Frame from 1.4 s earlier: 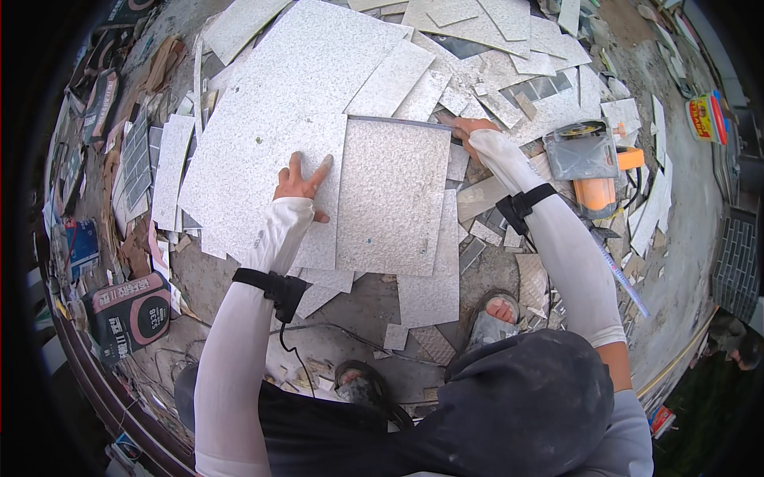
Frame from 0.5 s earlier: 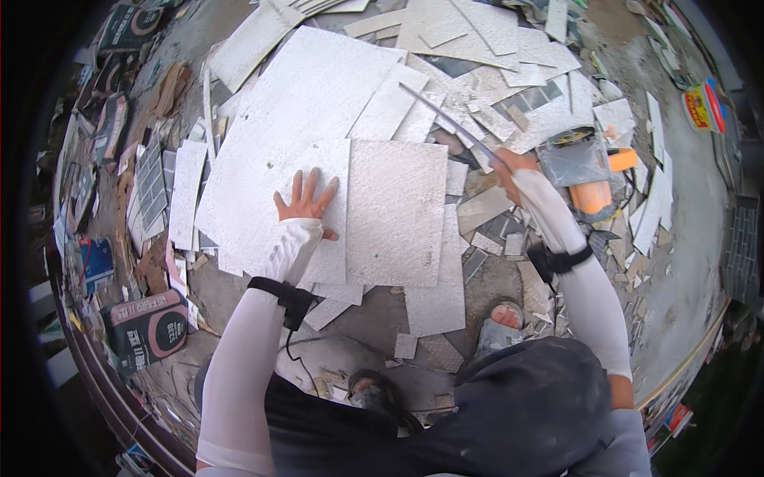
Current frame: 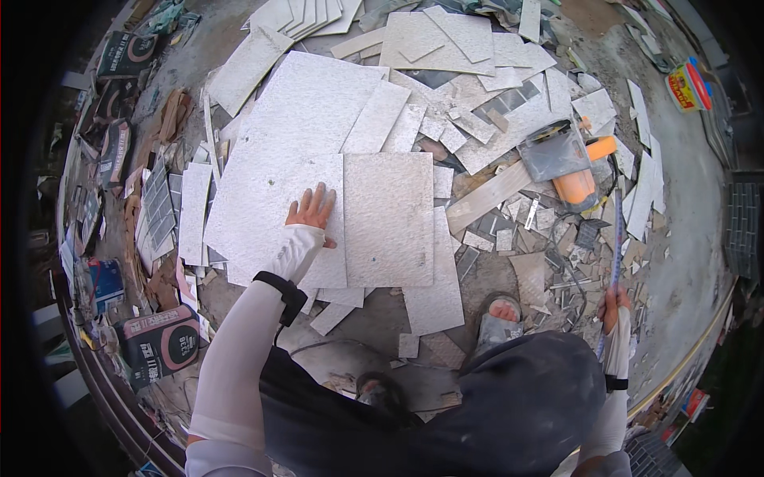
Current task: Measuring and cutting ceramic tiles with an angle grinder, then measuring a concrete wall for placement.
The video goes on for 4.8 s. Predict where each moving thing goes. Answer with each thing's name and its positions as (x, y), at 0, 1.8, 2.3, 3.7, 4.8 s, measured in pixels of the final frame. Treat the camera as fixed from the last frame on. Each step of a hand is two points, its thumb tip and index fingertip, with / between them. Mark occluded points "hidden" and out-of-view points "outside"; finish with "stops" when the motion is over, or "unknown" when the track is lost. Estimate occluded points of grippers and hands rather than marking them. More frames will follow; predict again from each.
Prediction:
long metal ruler: (616, 272) hidden (590, 335) stops
orange and grey electric tile cutter: (566, 163) (482, 246) (383, 177) (383, 150) (383, 257)
right hand: (613, 288)/(606, 293) (537, 239)/(530, 231) (394, 189)/(400, 187) (391, 161)/(401, 155) (391, 282)/(396, 279)

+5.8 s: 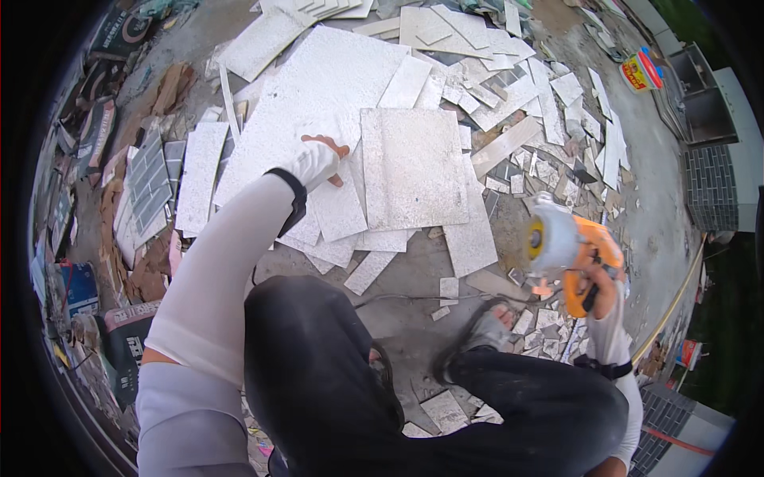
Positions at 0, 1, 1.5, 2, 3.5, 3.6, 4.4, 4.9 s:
rectangular beige ceramic tile: (413, 167) (526, 154) (485, 206) (478, 193) stops
orange and grey electric tile cutter: (571, 250) (609, 296) (603, 293) (577, 194) (537, 144) (537, 144) (537, 150) (535, 156)
left hand: (339, 186)/(348, 151) (538, 122)/(529, 112) (522, 197)/(527, 196) (458, 229)/(444, 196) (468, 240)/(445, 207) stops
right hand: (600, 264)/(600, 251) (622, 323)/(623, 314) (616, 319)/(618, 309) (590, 206)/(591, 202) (552, 147)/(550, 144) (552, 147)/(550, 145) (552, 154)/(550, 149) (552, 162)/(551, 158)

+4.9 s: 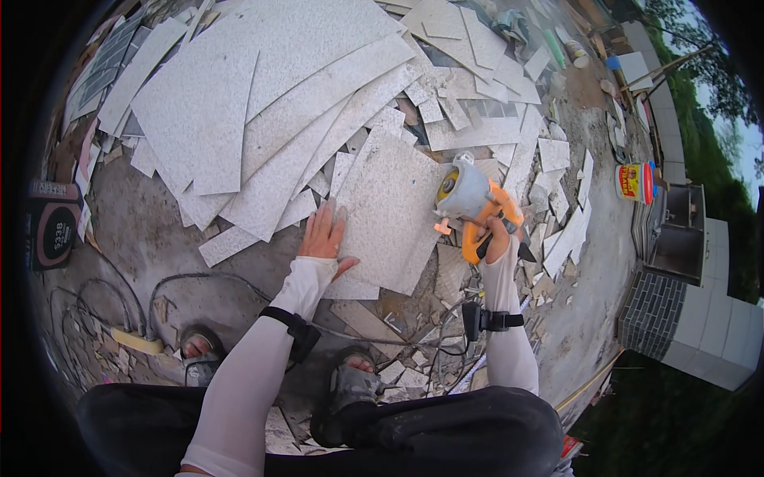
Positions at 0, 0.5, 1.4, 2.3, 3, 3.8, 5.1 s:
orange and grey electric tile cutter: (476, 203) (471, 214) (463, 233) (455, 252) (449, 269) (443, 285) (433, 297)
right hand: (492, 219)/(494, 214) (489, 232)/(490, 224) (480, 253)/(483, 242) (469, 274)/(475, 263) (464, 290)/(469, 281) (455, 304)/(462, 293) (443, 321)/(448, 309)

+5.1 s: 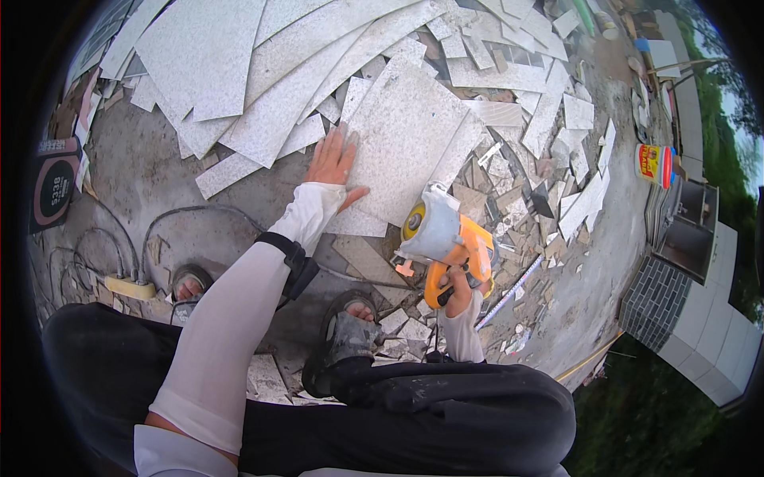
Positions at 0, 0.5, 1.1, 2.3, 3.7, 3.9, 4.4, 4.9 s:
orange and grey electric tile cutter: (444, 241) (479, 240) (511, 199) hidden hidden hidden (526, 263) (526, 263)
left hand: (361, 188)/(353, 137) (350, 178)/(342, 137) (349, 173)/(341, 159) unknown
right hand: (453, 268)/(459, 256) (498, 257)/(497, 244) (537, 230)/(548, 218) unknown

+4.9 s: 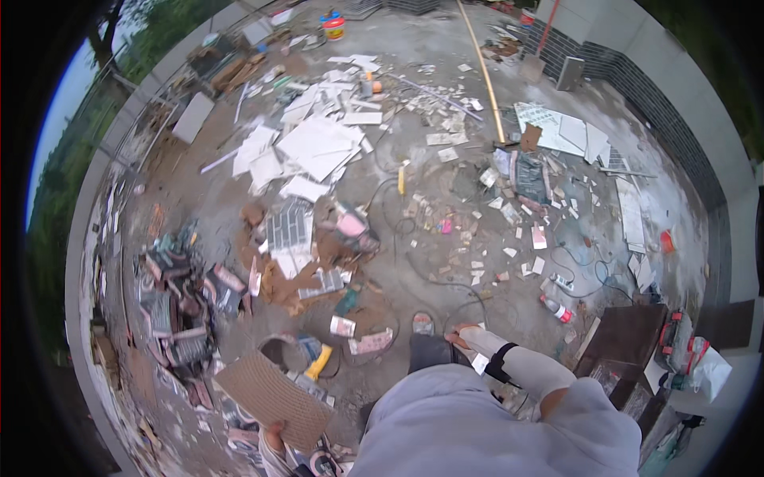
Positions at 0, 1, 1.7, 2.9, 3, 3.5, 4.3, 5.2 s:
rectangular beige ceramic tile: (272, 399) (387, 136) hidden (515, 266) (549, 273) (572, 332) outside outside
long metal ruler: (436, 94) (436, 94) (417, 111) (356, 60) (372, 124) (306, 453) outside outside
left hand: (265, 408)/(266, 404) (385, 141)/(382, 144) (394, 163)/(390, 169) (541, 256)/(540, 260) (564, 264)/(565, 264) (562, 359)/(566, 357) outside outside
right hand: (445, 336)/(453, 339) (540, 171)/(541, 172) (466, 131)/(469, 129) (434, 104)/(429, 97) (430, 132)/(428, 128) (378, 386)/(370, 379) (369, 476)/(367, 469) outside

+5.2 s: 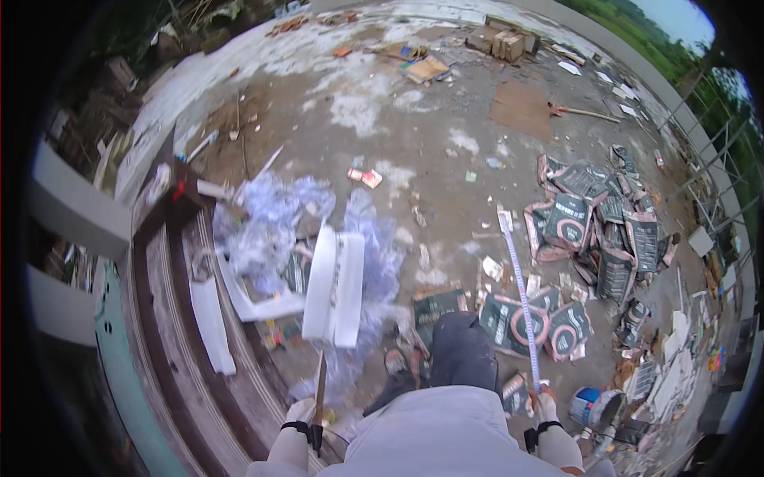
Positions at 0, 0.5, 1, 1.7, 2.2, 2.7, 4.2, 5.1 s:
rectangular beige ceramic tile: (320, 388) (317, 198) (327, 70) (303, 18) (314, 30) (302, 33) (266, 12) (257, 5)
long metal ruler: (523, 298) (570, 115) (422, 21) outside (323, 28) (328, 14) (261, 11) outside
left hand: (313, 405)/(311, 406) (310, 208)/(312, 208) (328, 77)/(327, 81) (300, 24)/(299, 31) (257, 62)/(255, 67) (240, 50)/(240, 56) (231, 36)/(230, 37) (250, 6)/(252, 8)
right hand: (540, 385)/(535, 389) (506, 141)/(508, 143) (456, 75)/(460, 75) (325, 9)/(329, 11) (342, 22)/(344, 22) (312, 26)/(312, 27) (269, 9)/(272, 9) outside

